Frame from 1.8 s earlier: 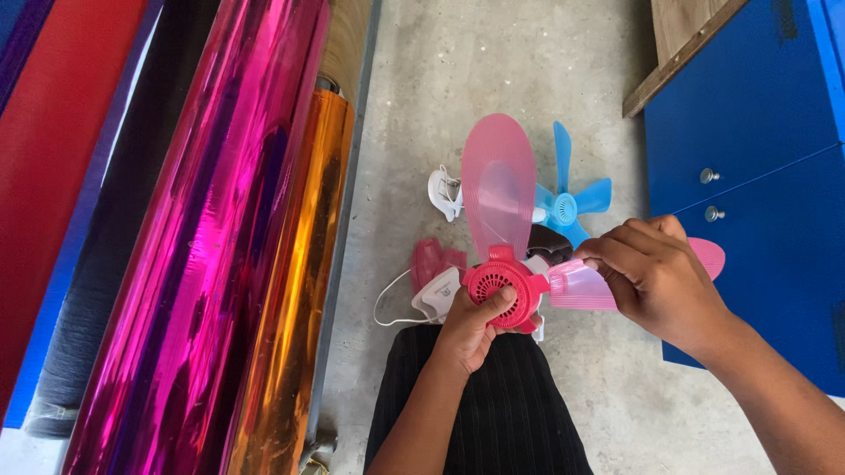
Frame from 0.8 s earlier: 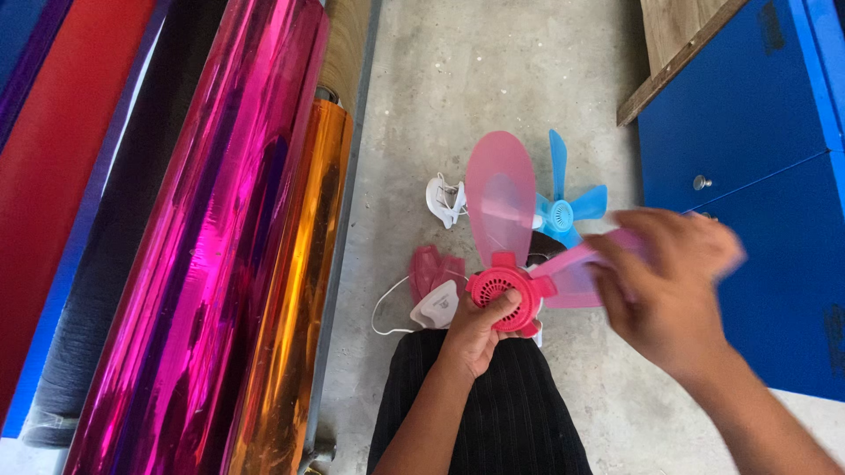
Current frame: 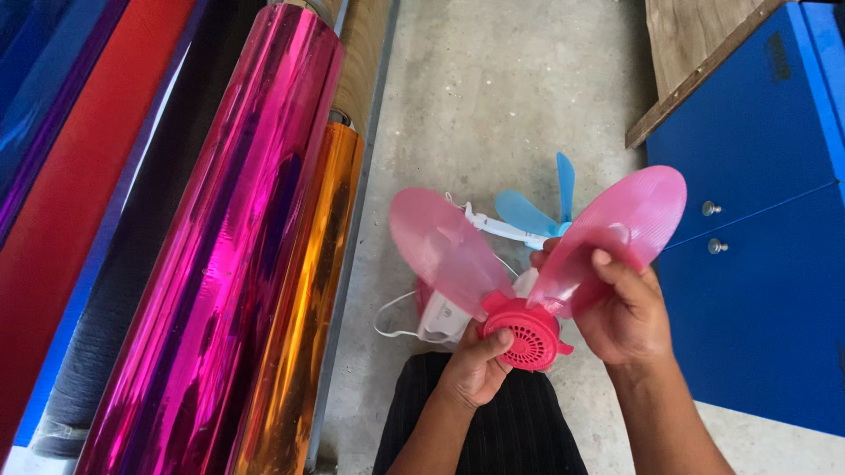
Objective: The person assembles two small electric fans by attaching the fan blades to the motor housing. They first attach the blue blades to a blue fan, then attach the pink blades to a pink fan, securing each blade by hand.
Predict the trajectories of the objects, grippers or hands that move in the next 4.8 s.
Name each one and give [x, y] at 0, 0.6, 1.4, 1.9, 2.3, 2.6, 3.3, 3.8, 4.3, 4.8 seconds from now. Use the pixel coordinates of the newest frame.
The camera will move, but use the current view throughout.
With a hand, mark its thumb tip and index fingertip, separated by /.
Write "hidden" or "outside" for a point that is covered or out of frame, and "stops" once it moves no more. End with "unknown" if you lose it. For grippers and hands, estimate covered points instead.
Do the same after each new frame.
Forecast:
pink fan motor housing: [520, 336] [499, 334] [511, 335] [504, 331] [500, 331] [498, 330] [512, 340] [503, 335] [500, 340] [489, 334]
translucent pink fan blade: [613, 240] [584, 225] [595, 230] [571, 232] [569, 234] [563, 231] [592, 246] [580, 243] [571, 244] [557, 241]
left hand: [504, 330]/[519, 294] [470, 351]/[505, 301] [480, 338]/[507, 305] [483, 339]/[504, 301] [480, 328]/[498, 301] [482, 320]/[506, 303] [500, 328]/[522, 316] [495, 322]/[515, 315] [491, 324]/[509, 317] [480, 322]/[500, 315]
right hand: [603, 255]/[588, 232] [581, 247]/[545, 225] [598, 249]/[561, 236] [573, 251]/[536, 235] [569, 248]/[538, 239] [557, 248]/[528, 240] [581, 259]/[553, 242] [557, 257]/[537, 249] [552, 253]/[531, 245] [536, 255]/[518, 250]

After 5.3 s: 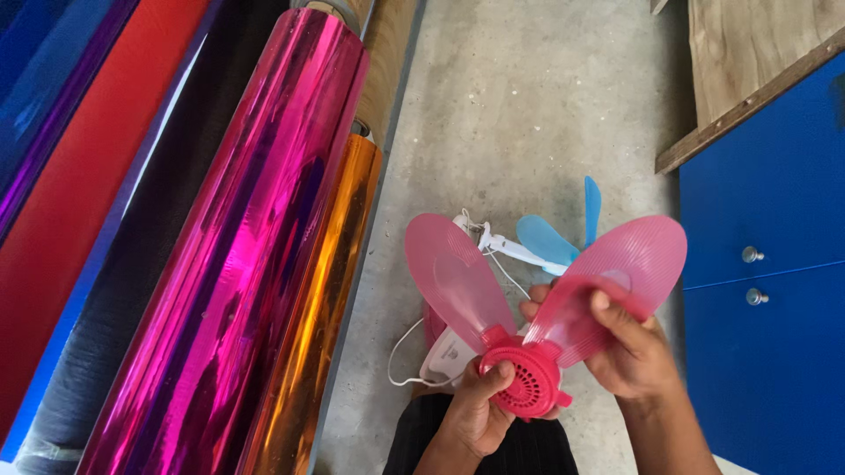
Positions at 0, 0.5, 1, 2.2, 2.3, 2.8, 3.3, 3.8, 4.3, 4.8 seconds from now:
pink fan motor housing: [520, 377] [527, 394] [510, 390] [456, 329] [456, 327] [471, 329] [492, 341] [497, 351] [476, 347] [488, 363]
translucent pink fan blade: [610, 288] [574, 300] [573, 307] [484, 243] [484, 241] [500, 241] [528, 246] [541, 258] [532, 267] [553, 284]
dark brown cloth: hidden hidden hidden [570, 301] [571, 302] [557, 322] [547, 343] [575, 332] [538, 326] [554, 339]
left hand: [499, 364]/[525, 343] [528, 400]/[531, 340] [512, 394]/[515, 343] [457, 319]/[452, 301] [458, 320]/[452, 302] [469, 320]/[461, 300] [487, 331]/[482, 308] [499, 348]/[497, 319] [479, 346]/[470, 313] [487, 349]/[492, 329]
right hand: [600, 295]/[565, 278] [563, 318]/[535, 305] [558, 328]/[545, 313] [574, 310]/[574, 306] [570, 314]/[580, 307] [581, 320]/[587, 307] [566, 322]/[564, 310] [567, 279]/[562, 261] [535, 266]/[528, 266] [566, 270]/[534, 251]

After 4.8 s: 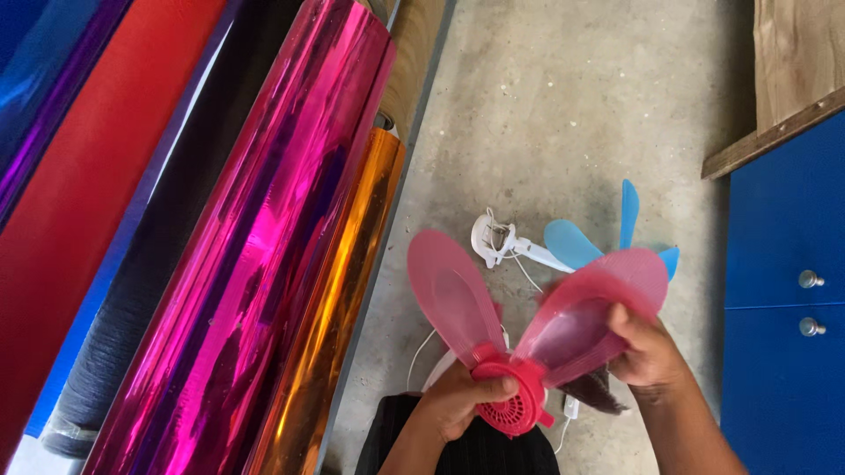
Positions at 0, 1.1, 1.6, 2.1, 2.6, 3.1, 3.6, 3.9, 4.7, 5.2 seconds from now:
pink fan motor housing: [510, 393] [522, 398] [518, 394] [502, 390] [504, 390] [503, 387] [486, 381] [490, 392] [489, 374] [494, 380]
translucent pink fan blade: [593, 315] [584, 299] [587, 300] [583, 305] [591, 312] [574, 293] [581, 307] [595, 329] [553, 280] [583, 301]
dark brown cloth: [590, 379] [594, 372] [594, 378] [576, 383] [574, 388] [573, 384] [544, 396] [548, 408] [550, 378] [554, 392]
left hand: [511, 381]/[515, 352] [511, 404]/[536, 360] [521, 402]/[527, 358] [516, 381]/[506, 342] [513, 381]/[509, 355] [511, 372]/[508, 343] [498, 369]/[493, 353] [513, 382]/[506, 367] [499, 361]/[495, 341] [509, 369]/[505, 349]
right hand: [611, 304]/[571, 272] [592, 291]/[550, 252] [592, 288]/[564, 277] [585, 294]/[556, 283] [598, 299]/[570, 288] [554, 292]/[534, 310] [557, 315]/[547, 316] [578, 328]/[564, 326] [533, 297]/[531, 308] [554, 312]/[546, 319]

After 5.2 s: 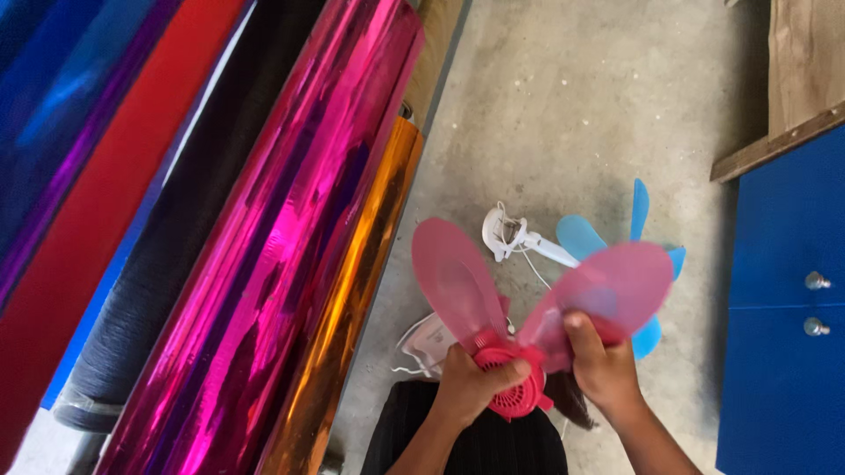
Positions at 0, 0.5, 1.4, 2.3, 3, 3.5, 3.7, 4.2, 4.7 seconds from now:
pink fan motor housing: [510, 380] [478, 354] [495, 359] [493, 334] [519, 331] [529, 332] [534, 334] [543, 343] [540, 344]
translucent pink fan blade: [598, 303] [539, 264] [551, 284] [534, 251] [528, 218] [535, 221] [546, 221] [580, 234] [572, 237]
translucent pink fan blade: hidden hidden hidden hidden [651, 371] [653, 356] [655, 357] [675, 362] [668, 364]
dark brown cloth: [568, 393] [572, 359] hidden [530, 353] [727, 406] [739, 393] [739, 390] [751, 379] [754, 353]
left hand: [525, 369]/[520, 349] [499, 342]/[489, 332] [489, 345]/[480, 331] [504, 335]/[494, 320] [512, 312]/[522, 308] [518, 314]/[537, 314] [527, 315]/[536, 312] [552, 332]/[549, 321] [549, 328]/[545, 320]
right hand: [569, 314]/[560, 321] [598, 301]/[572, 320] [482, 360]/[485, 360] [536, 338]/[542, 332] [709, 367]/[709, 352] [709, 350]/[709, 335] [708, 349]/[708, 332] [724, 346]/[724, 329] [704, 340]/[707, 323]

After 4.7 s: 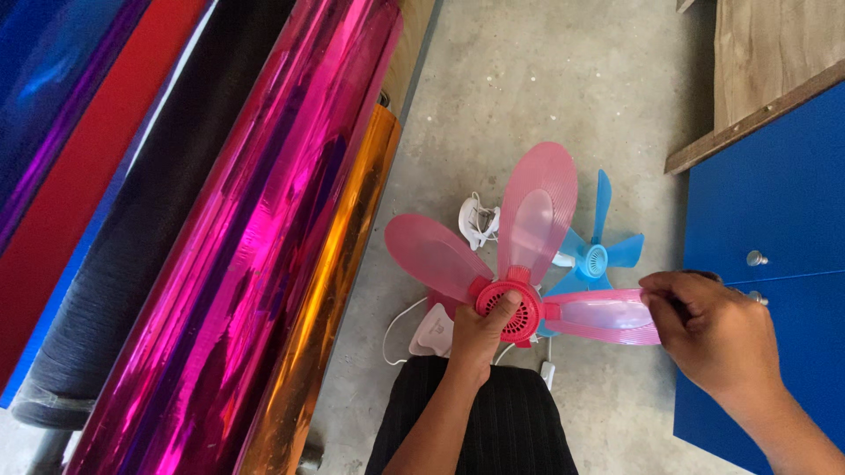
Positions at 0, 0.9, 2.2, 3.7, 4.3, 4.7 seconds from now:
pink fan motor housing: [510, 310] [494, 300] [502, 312] [499, 317] [495, 320] [500, 324]
translucent pink fan blade: [537, 211] [468, 199] [483, 205] [485, 212] [489, 214] [499, 216]
translucent pink fan blade: [619, 317] [607, 258] [629, 264] [621, 274] [626, 299] [634, 306]
dark brown cloth: [688, 301] [566, 353] [586, 333] [573, 340] [561, 351] [570, 357]
left hand: [517, 293]/[515, 290] [463, 281]/[488, 275] [472, 308]/[510, 290] [486, 302]/[511, 293] [487, 303]/[505, 297] [493, 301]/[508, 299]
right hand: [648, 293]/[650, 279] [587, 290]/[579, 282] [622, 275]/[583, 280] [610, 271]/[576, 283] [611, 298]/[574, 302] [632, 311]/[580, 303]

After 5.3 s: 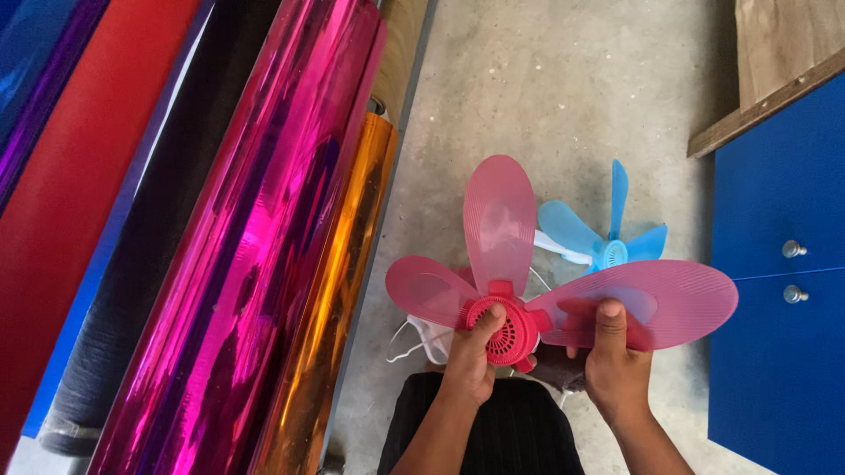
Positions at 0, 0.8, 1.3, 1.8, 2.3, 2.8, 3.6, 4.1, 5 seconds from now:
pink fan motor housing: [503, 330] [504, 336] [505, 331] [500, 333] [501, 340] [502, 343] [527, 344] [513, 339] [524, 349]
translucent pink fan blade: [499, 224] [498, 224] [503, 221] [490, 227] [501, 230] [498, 232] [499, 225] [478, 226] [505, 235]
translucent pink fan blade: [635, 305] [645, 316] [641, 304] [631, 300] [642, 314] [646, 333] [676, 298] [653, 302] [663, 318]
dark brown cloth: [561, 364] [564, 373] [560, 367] [555, 367] [562, 373] [555, 378] [591, 364] [580, 363] [595, 379]
left hand: [494, 307]/[507, 301] [497, 319]/[515, 311] [501, 314]/[514, 308] [488, 314]/[505, 302] [498, 317]/[515, 311] [499, 326]/[513, 315] [504, 344]/[536, 321] [489, 336]/[518, 315] [507, 350]/[537, 325]
right hand: [612, 302]/[568, 309] [622, 314]/[580, 315] [603, 301]/[569, 313] [611, 300]/[567, 302] [631, 321]/[580, 310] [617, 327]/[577, 322] [650, 312]/[629, 292] [623, 314]/[614, 295] [648, 324]/[636, 305]

